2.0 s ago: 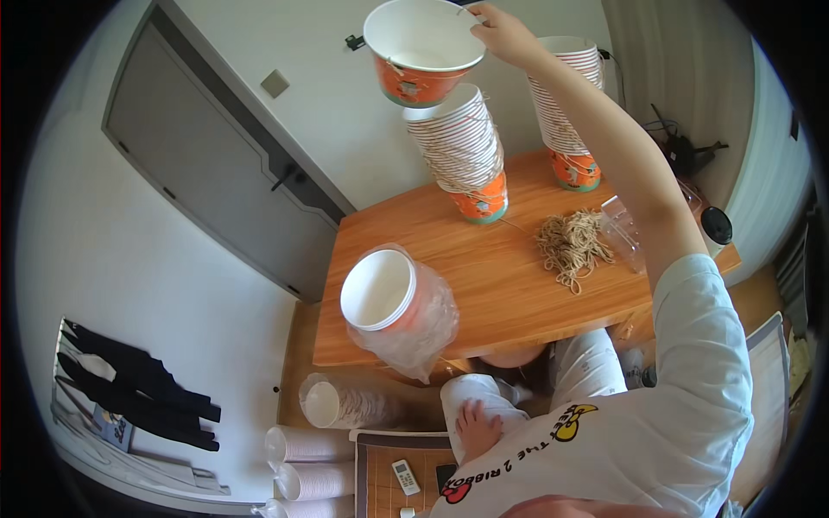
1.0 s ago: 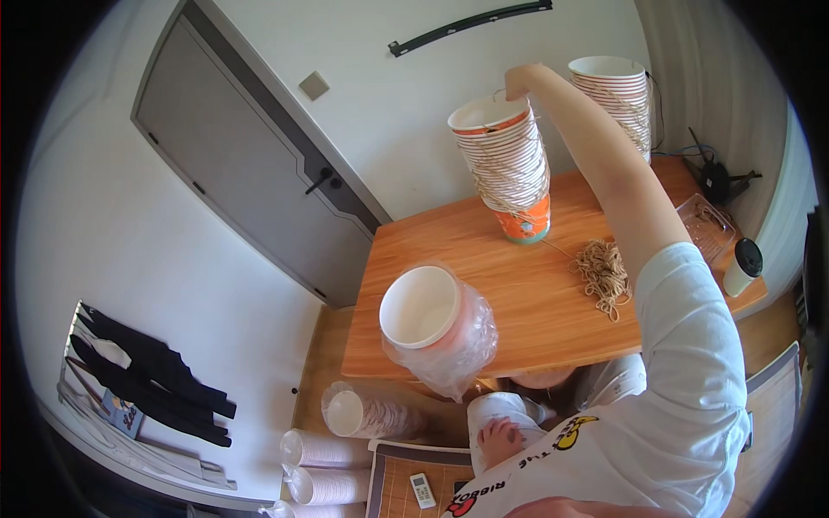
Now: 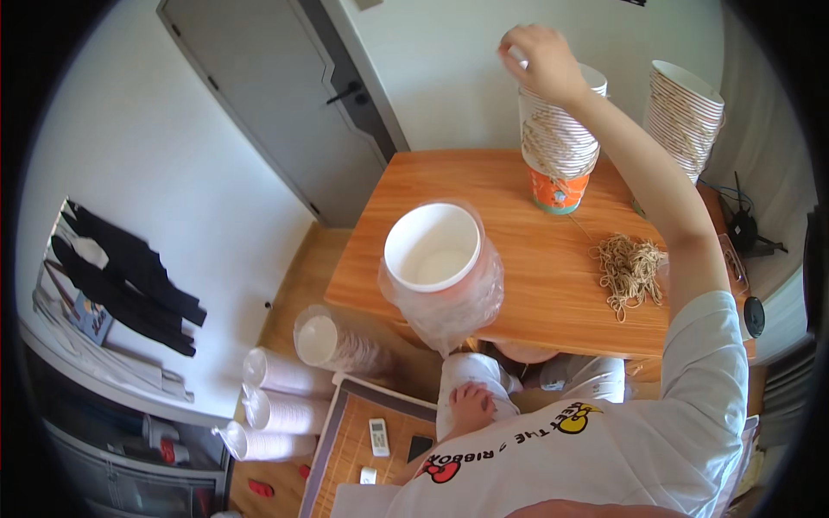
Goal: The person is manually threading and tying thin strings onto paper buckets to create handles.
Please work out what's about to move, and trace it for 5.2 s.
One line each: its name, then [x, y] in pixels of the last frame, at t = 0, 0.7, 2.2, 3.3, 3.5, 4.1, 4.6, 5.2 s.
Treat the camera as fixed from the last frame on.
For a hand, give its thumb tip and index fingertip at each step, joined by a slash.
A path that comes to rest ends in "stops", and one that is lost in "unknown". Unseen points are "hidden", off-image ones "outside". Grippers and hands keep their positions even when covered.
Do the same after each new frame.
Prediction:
orange paper bucket: [434, 247] [430, 246] [503, 195] [495, 192] [494, 190] [494, 184] [503, 158] [576, 272]
short stack of orange paper buckets: [443, 287] [435, 289] [500, 244] [496, 237] [513, 230] stops
right hand: [505, 57]/[504, 49] [451, 289]/[444, 280] [532, 225]/[532, 215] [516, 222]/[513, 215] [517, 221]/[514, 214] [526, 205]/[515, 197] [554, 196]/[540, 189] [601, 345]/[589, 339]

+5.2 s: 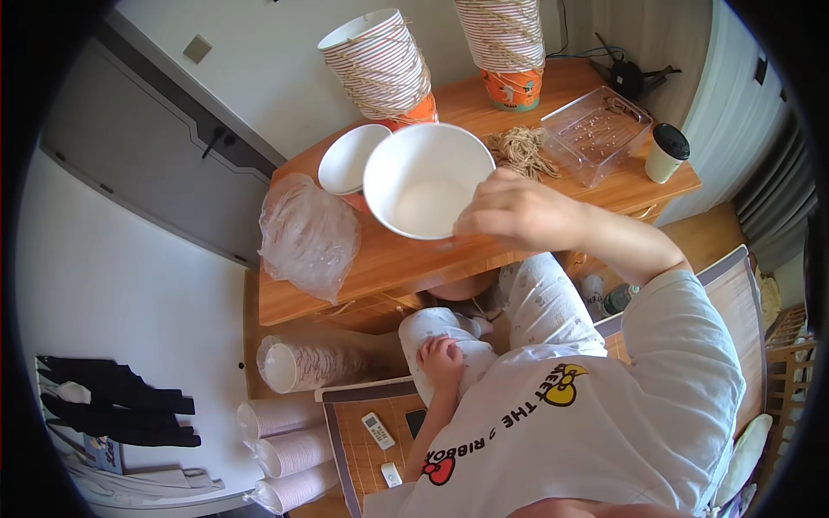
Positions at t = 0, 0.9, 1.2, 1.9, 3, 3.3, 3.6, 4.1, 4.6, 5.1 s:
orange paper bucket: [429, 183] [434, 201] stops
thin tan string: hidden hidden [532, 206] [520, 291] [439, 316] [445, 310] [446, 301] [450, 307] [452, 300] [450, 297]
left hand: [454, 346]/[454, 342] [480, 345]/[479, 341] [486, 344]/[483, 342] [530, 408]/[537, 349] [441, 314]/[441, 305] [445, 310]/[451, 315] [439, 309]/[448, 304] [444, 317]/[454, 312] [450, 313]/[449, 303] [449, 302]/[447, 295]
right hand: [489, 235]/[465, 233] [519, 223]/[520, 191] [547, 241]/[544, 209] [554, 398]/[544, 402] [458, 302]/[441, 301] [460, 300]/[443, 298] [457, 297]/[442, 286] [463, 299]/[454, 297] [457, 296]/[454, 288] [459, 296]/[452, 284]

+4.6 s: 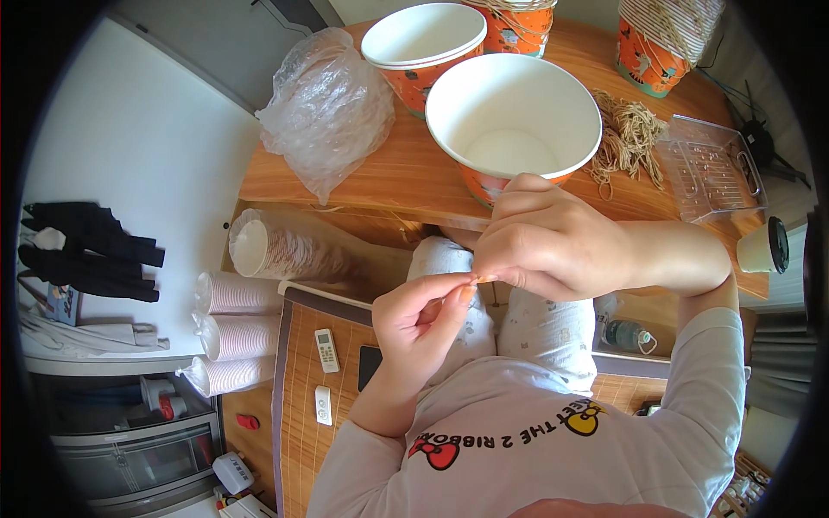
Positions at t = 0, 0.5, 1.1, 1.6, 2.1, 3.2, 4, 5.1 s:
orange paper bucket: [513, 127] [513, 127] [512, 117] [514, 117] [519, 119] [517, 118] [516, 122] [531, 151]
thin tan string: [477, 278] [475, 271] [461, 184] [469, 180] [488, 185] [496, 172] [492, 177] [506, 230]
left hand: [464, 288]/[468, 274] [469, 274]/[472, 263] [453, 195]/[448, 200] [461, 189]/[456, 194] [484, 190]/[478, 192] [496, 194]/[488, 194] [483, 198]/[472, 189] [493, 240]/[495, 233]
right hand: [487, 282]/[490, 271] [489, 280]/[489, 261] [528, 186]/[498, 156] [529, 180]/[497, 153] [540, 179]/[502, 150] [524, 157]/[513, 150] [542, 168]/[539, 156] [493, 283]/[513, 270]

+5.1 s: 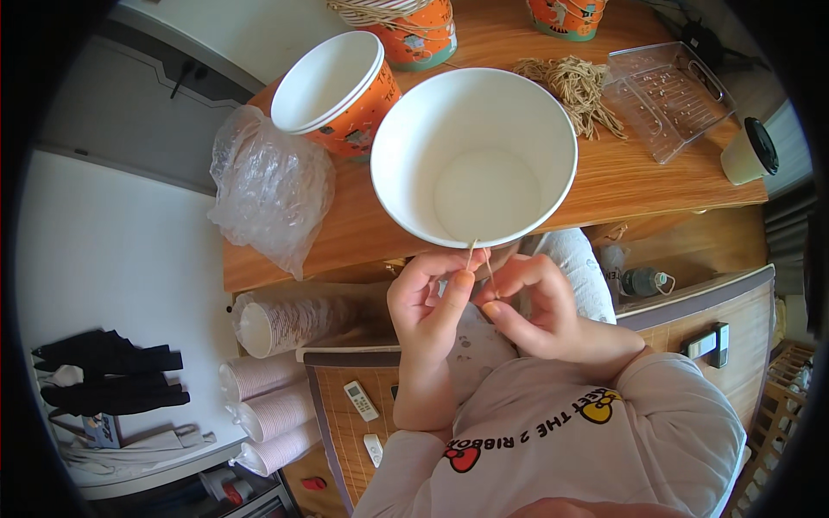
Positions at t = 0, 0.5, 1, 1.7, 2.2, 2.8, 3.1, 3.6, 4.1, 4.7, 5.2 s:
left hand: [465, 271]/[465, 262] [477, 278]/[474, 269] [484, 278]/[476, 266] [482, 273]/[472, 269] [493, 285]/[482, 268] [490, 277]/[479, 273] [480, 285]/[466, 284] [465, 284]/[455, 287] [464, 282]/[454, 280] [469, 290]/[457, 286] [464, 285]/[451, 277]
right hand: [481, 310]/[496, 291] [485, 325]/[483, 314] [500, 294]/[508, 272] [501, 281]/[506, 268] [498, 293]/[498, 283] [501, 280]/[503, 268] [499, 292]/[494, 276] [497, 290]/[479, 279] [496, 306]/[492, 299] [484, 303]/[481, 295] [487, 276]/[525, 299]

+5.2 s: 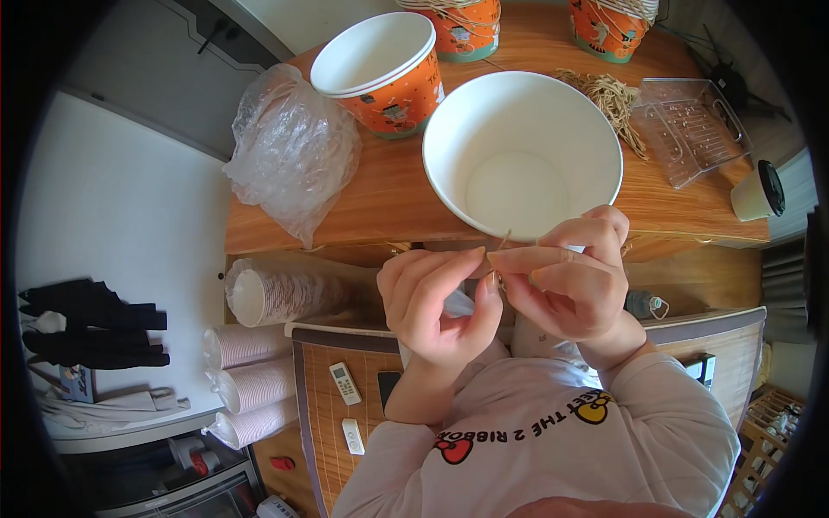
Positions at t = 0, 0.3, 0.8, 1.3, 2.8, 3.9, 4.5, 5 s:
orange paper bucket: [522, 157] [522, 157] [523, 159] [522, 157] [505, 161] stops
thin tan string: [501, 249] [497, 258] [504, 243] [507, 247] [509, 254] [506, 250] [510, 261] [508, 290]
left hand: [485, 269]/[476, 258] [487, 268]/[482, 263] [489, 270]/[482, 264] [493, 269]/[487, 265] [513, 261]/[509, 251] [508, 256]/[501, 254] [518, 281]/[516, 262] [514, 260]/[518, 244]
right hand: [510, 262]/[548, 286] [504, 267]/[545, 276] [505, 273]/[535, 272] [511, 276]/[543, 281] [526, 261]/[560, 247] [520, 282]/[557, 268] [510, 299]/[541, 276] [504, 319]/[514, 310]

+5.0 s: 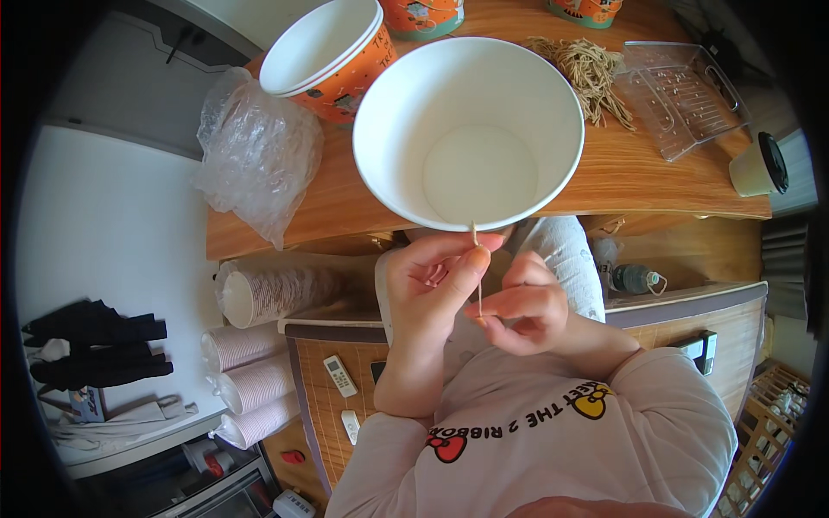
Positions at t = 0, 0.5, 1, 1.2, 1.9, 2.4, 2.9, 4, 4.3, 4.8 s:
orange paper bucket: [468, 136] [511, 186] [513, 271] [511, 282] [491, 282] [498, 291] [497, 292] [458, 244] [455, 207] [445, 228]
thin tan string: [479, 285] [449, 290] [489, 391] [503, 399] [508, 399] [483, 407] [476, 408] [370, 331] [381, 339] [482, 386]
left hand: [480, 255]/[486, 236] [456, 304]/[458, 292] [481, 383]/[486, 384] [492, 392]/[496, 389] [500, 403]/[494, 387] [480, 410]/[478, 391] [474, 422]/[476, 398] [355, 329]/[386, 295] [375, 345]/[394, 363] [370, 358]/[384, 346]
right hand: [481, 314]/[488, 305] [652, 181]/[620, 130] [578, 190]/[570, 172] [575, 188]/[574, 182] [564, 189]/[572, 174] [595, 170]/[569, 165] [572, 194]/[561, 191] [734, 120]/[736, 111] [554, 314]/[535, 271] [626, 424]/[626, 400]

